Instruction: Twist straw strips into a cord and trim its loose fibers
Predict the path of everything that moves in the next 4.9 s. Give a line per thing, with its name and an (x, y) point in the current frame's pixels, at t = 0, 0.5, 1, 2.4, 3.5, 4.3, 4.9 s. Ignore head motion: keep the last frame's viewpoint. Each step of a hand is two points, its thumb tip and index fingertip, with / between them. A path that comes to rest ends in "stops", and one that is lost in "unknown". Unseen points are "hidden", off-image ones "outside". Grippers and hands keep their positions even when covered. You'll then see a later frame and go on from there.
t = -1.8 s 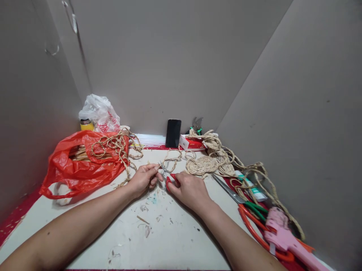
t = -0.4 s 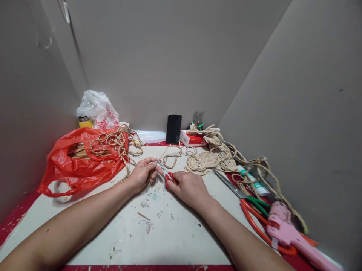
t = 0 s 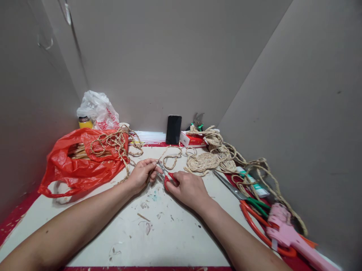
small red-handled scissors: (166, 175) (168, 173) (168, 173) (167, 177) (170, 182) (168, 179) (162, 172)
twisted straw cord: (158, 160) (159, 161) (157, 160) (158, 162) (162, 169) (164, 169) (160, 165)
left hand: (159, 163)/(158, 164) (161, 163)/(158, 163) (158, 164)/(156, 162) (157, 166)/(157, 165) (168, 169)/(163, 178) (169, 171)/(168, 178) (163, 163)/(161, 172)
right hand: (170, 180)/(176, 185) (171, 178)/(176, 187) (171, 179)/(176, 184) (170, 180)/(176, 191) (169, 187)/(173, 198) (168, 184)/(170, 189) (173, 177)/(167, 178)

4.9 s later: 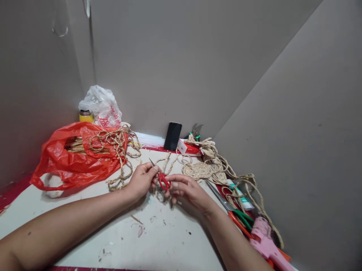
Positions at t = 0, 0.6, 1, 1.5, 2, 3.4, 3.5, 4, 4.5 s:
small red-handled scissors: (161, 176) (166, 174) (173, 183) (186, 169) (182, 167) (169, 178) (166, 181) (164, 183) (161, 185)
twisted straw cord: (160, 169) (162, 167) (167, 165) (160, 171) (168, 177) (152, 170) (152, 171) (152, 173) (152, 168)
left hand: (164, 167)/(159, 176) (165, 165)/(164, 169) (171, 170)/(171, 176) (162, 170)/(158, 174) (165, 182)/(167, 187) (148, 176)/(151, 170) (148, 177)/(151, 171) (148, 180)/(152, 171) (148, 174)/(147, 171)
right hand: (171, 182)/(164, 182) (174, 172)/(169, 179) (177, 185)/(168, 192) (183, 173)/(178, 182) (179, 169)/(177, 172) (167, 182)/(174, 191) (166, 187)/(174, 193) (166, 187)/(171, 192) (164, 191)/(170, 194)

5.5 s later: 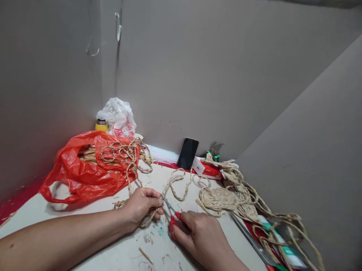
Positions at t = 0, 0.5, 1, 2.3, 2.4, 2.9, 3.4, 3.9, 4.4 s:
small red-handled scissors: (173, 215) (176, 218) (179, 211) (192, 201) (194, 197) (196, 200) (198, 202) (196, 200) (179, 209)
twisted straw cord: (163, 194) (165, 196) (165, 194) (169, 194) (172, 195) (180, 205) (181, 216) (171, 194) (167, 189)
left hand: (168, 202)/(160, 198) (166, 204)/(161, 201) (165, 201)/(161, 198) (167, 200)/(168, 197) (167, 204)/(172, 201) (174, 214)/(183, 213) (180, 225)/(178, 227) (172, 196)/(169, 199) (169, 190)/(166, 195)
right hand: (177, 223)/(185, 233) (181, 225)/(187, 236) (183, 220)/(193, 232) (187, 203)/(190, 219) (189, 199)/(184, 209) (188, 203)/(186, 207) (190, 204)/(190, 209) (188, 204)/(192, 219) (182, 220)/(191, 227)

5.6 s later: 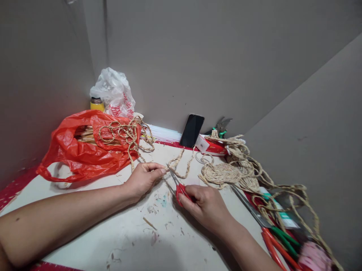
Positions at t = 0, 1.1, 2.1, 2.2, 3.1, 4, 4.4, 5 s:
small red-handled scissors: (179, 187) (220, 169) (213, 167) (211, 167) (178, 182) (179, 181) (178, 184) (192, 172)
twisted straw cord: (169, 167) (188, 181) (185, 183) (185, 182) (167, 163) (168, 163) (166, 163) (177, 179)
left hand: (171, 169)/(167, 173) (175, 189)/(179, 191) (182, 189)/(180, 186) (181, 185)/(179, 189) (167, 165)/(167, 167) (169, 168)/(167, 168) (165, 168)/(163, 167) (171, 183)/(176, 183)
right hand: (181, 194)/(192, 207) (211, 171)/(212, 183) (205, 169)/(207, 182) (205, 168)/(207, 181) (180, 190)/(187, 193) (181, 188)/(186, 199) (180, 191)/(191, 204) (188, 174)/(185, 184)

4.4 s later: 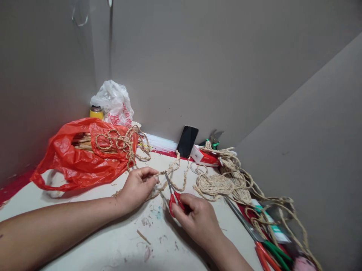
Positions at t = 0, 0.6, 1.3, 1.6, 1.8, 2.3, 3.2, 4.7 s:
small red-handled scissors: (173, 195) (187, 183) (193, 186) (183, 193) (182, 196) (178, 200) (177, 203) (189, 185)
twisted straw cord: (162, 173) (173, 190) (171, 188) (166, 179) (166, 180) (167, 184) (166, 186) (177, 197)
left hand: (161, 178)/(160, 177) (167, 194)/(171, 194) (171, 193)/(169, 192) (165, 185)/(165, 184) (166, 186)/(166, 185) (166, 189)/(165, 189) (163, 191)/(162, 192) (175, 207)/(177, 200)
right hand: (175, 202)/(186, 216) (183, 185)/(181, 196) (186, 187)/(189, 197) (188, 203)/(197, 210) (186, 205)/(193, 208) (182, 208)/(191, 213) (181, 212)/(193, 222) (184, 188)/(187, 197)

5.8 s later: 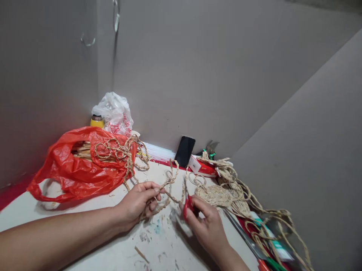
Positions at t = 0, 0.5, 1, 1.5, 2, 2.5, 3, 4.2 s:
small red-handled scissors: (187, 200) (177, 201) (176, 203) (177, 202) (177, 203) (176, 208) (177, 206) (177, 212)
twisted straw cord: (163, 186) (161, 183) (162, 183) (163, 185) (163, 187) (164, 190) (163, 191) (165, 194)
left hand: (163, 190)/(162, 192) (160, 187)/(162, 185) (161, 187)/(163, 185) (161, 187)/(164, 187) (162, 188)/(165, 190) (161, 194)/(165, 196) (163, 196)/(167, 201) (162, 198)/(165, 198)
right hand: (183, 206)/(193, 219) (177, 210)/(187, 219) (177, 210)/(187, 219) (179, 210)/(186, 216) (178, 211)/(186, 218) (180, 217)/(190, 225) (179, 216)/(188, 222) (181, 221)/(193, 232)

